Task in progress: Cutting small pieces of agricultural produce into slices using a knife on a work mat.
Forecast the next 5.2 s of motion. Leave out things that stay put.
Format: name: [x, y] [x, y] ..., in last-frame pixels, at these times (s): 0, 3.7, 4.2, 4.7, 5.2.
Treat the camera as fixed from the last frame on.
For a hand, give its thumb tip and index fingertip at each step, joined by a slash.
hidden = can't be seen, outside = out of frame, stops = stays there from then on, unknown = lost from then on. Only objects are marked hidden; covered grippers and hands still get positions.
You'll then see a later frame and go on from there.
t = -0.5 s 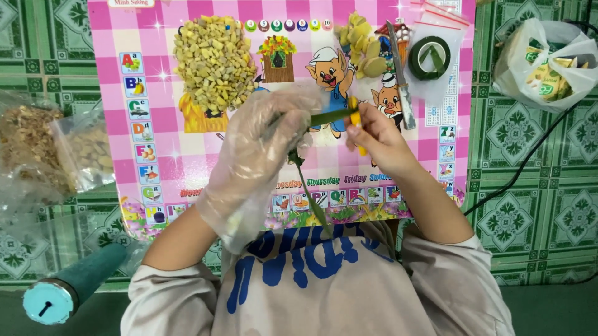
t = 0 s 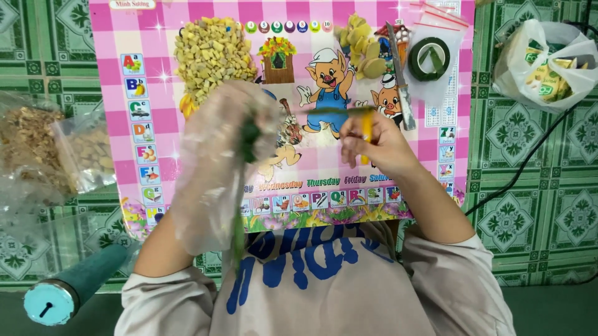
yellow-handled knife: [367, 119] hidden [422, 90] [403, 113] [372, 133]
left hand: [241, 92]/[252, 117] [18, 140]/[6, 127] unknown

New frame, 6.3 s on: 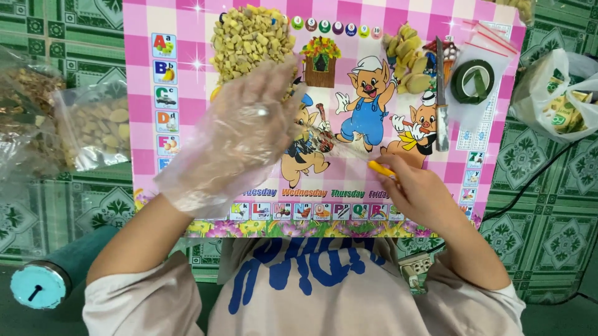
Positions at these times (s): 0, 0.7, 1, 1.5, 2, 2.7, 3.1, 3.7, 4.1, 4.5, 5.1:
yellow-handled knife: [363, 159] [385, 150] [371, 163] [367, 155] [366, 168] [374, 176] [374, 171] [376, 171] [367, 174] stops
left hand: [297, 107]/[293, 56] [320, 158]/[330, 112] [312, 160]/[315, 103] [318, 160]/[327, 104] [323, 150]/[336, 125] [321, 163]/[318, 111] [313, 165]/[317, 113] [314, 171]/[317, 129] [317, 170]/[318, 125] [322, 162]/[323, 137] [324, 168]/[325, 131]
right hand: [387, 182]/[383, 162] [407, 176]/[402, 155] [396, 181]/[396, 168] [384, 169]/[391, 152] [383, 183]/[395, 175] [396, 191]/[408, 185] [394, 184]/[406, 183] [399, 184]/[410, 182] [386, 188]/[396, 185] [378, 188]/[390, 185] [384, 193]/[394, 189]

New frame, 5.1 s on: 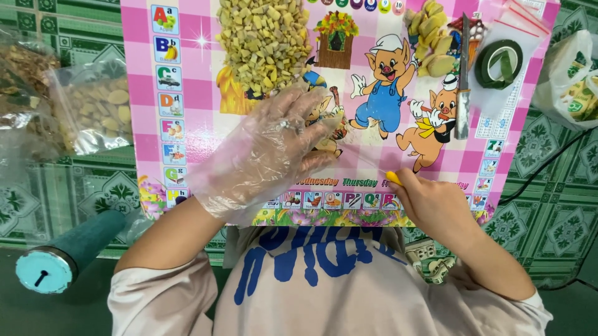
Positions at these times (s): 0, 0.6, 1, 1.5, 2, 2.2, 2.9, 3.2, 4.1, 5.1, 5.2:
yellow-handled knife: [376, 166] [381, 167] [374, 167] [373, 166] [367, 164] [368, 162] [377, 173] [379, 159] [359, 162] [375, 162] [378, 162]
left hand: [333, 157]/[335, 118] [333, 152]/[335, 125] [331, 154]/[338, 118] [333, 156]/[335, 119] [329, 149]/[339, 122] [331, 149]/[336, 125] [315, 155]/[319, 114] [306, 156]/[312, 126] [309, 165]/[308, 119] [317, 155]/[315, 133] [319, 161]/[319, 126]
right hand: [394, 184]/[406, 180] [400, 183]/[413, 175] [393, 183]/[403, 179] [393, 178]/[405, 175] [385, 175]/[400, 174] [389, 178]/[404, 173] [401, 183]/[410, 178] [401, 173]/[413, 171] [380, 175]/[394, 172] [398, 175]/[412, 167] [403, 175]/[416, 169]

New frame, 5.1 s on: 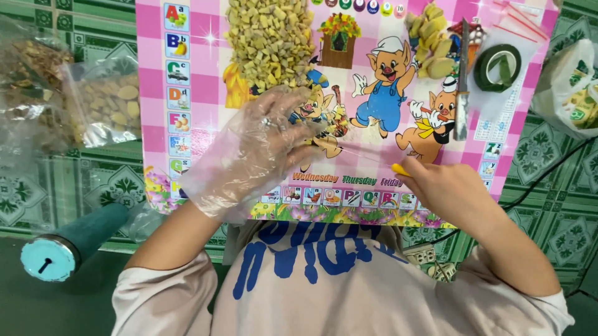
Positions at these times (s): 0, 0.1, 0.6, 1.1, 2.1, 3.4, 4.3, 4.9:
yellow-handled knife: [377, 161] [380, 162] [372, 157] [416, 109] [441, 87] [546, 62] [504, 54] [399, 135]
left hand: [319, 151]/[318, 128] [321, 156]/[322, 121] [320, 151]/[321, 108] [317, 153]/[303, 102] [314, 94]/[321, 27] [431, 79]/[452, 38] [350, 138]/[358, 127] [368, 145]/[347, 136]
right hand: [400, 175]/[414, 167] [404, 175]/[418, 169] [395, 167]/[412, 163] [440, 138]/[447, 132] [450, 122]/[449, 111] [530, 90]/[516, 96] [496, 81]/[481, 94] [413, 165]/[414, 147]

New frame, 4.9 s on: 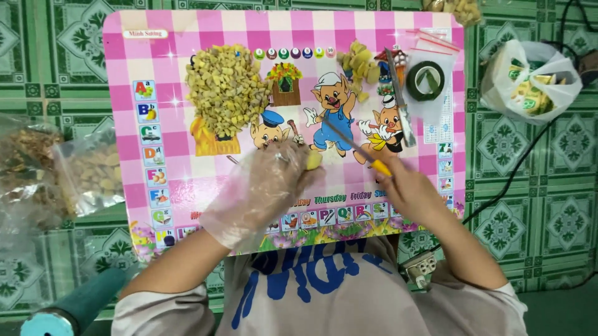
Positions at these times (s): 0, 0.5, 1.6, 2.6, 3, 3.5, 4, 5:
yellow-handled knife: [360, 151] [350, 179] [352, 186] [363, 190] [356, 185] [374, 188] [366, 194] [354, 189]
thick yellow ginger slice: [313, 161] [328, 174] stops
left hand: [324, 164]/[306, 159] [317, 180]/[293, 174] [331, 181]/[335, 143] [333, 181]/[327, 162] [336, 181]/[336, 144] [332, 202]/[334, 138] [329, 187]/[333, 141] [332, 179]/[319, 169]
right hand: [377, 175]/[375, 159] [363, 198]/[359, 190] [371, 198]/[384, 192] [384, 206]/[392, 197] [374, 198]/[378, 191] [398, 198]/[400, 193] [387, 204]/[393, 199] [372, 201]/[381, 195]

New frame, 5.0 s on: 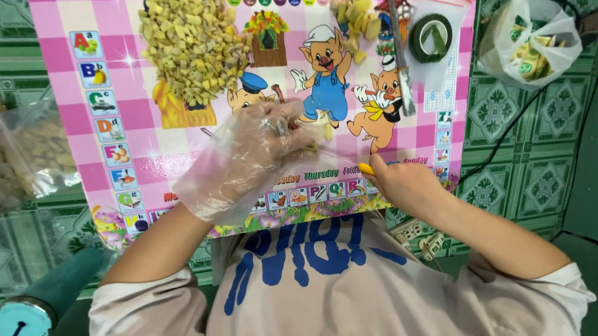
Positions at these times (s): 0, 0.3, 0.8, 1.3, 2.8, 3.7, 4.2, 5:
yellow-handled knife: [348, 161] [347, 158] [339, 156] [351, 162] [363, 161] [354, 146] [354, 151] [356, 151]
left hand: [320, 153]/[305, 142] [320, 155]/[309, 145] [320, 154]/[319, 136] [319, 157]/[318, 147] [310, 168]/[310, 115] [308, 163]/[307, 133] [311, 150]/[305, 136] [353, 142]/[347, 66]
right hand: [367, 174]/[377, 167] [365, 170]/[372, 158] [356, 167]/[362, 149] [373, 173]/[378, 162] [391, 165]/[405, 158] [375, 151]/[387, 128] [374, 156]/[387, 147] [369, 158]/[384, 144]

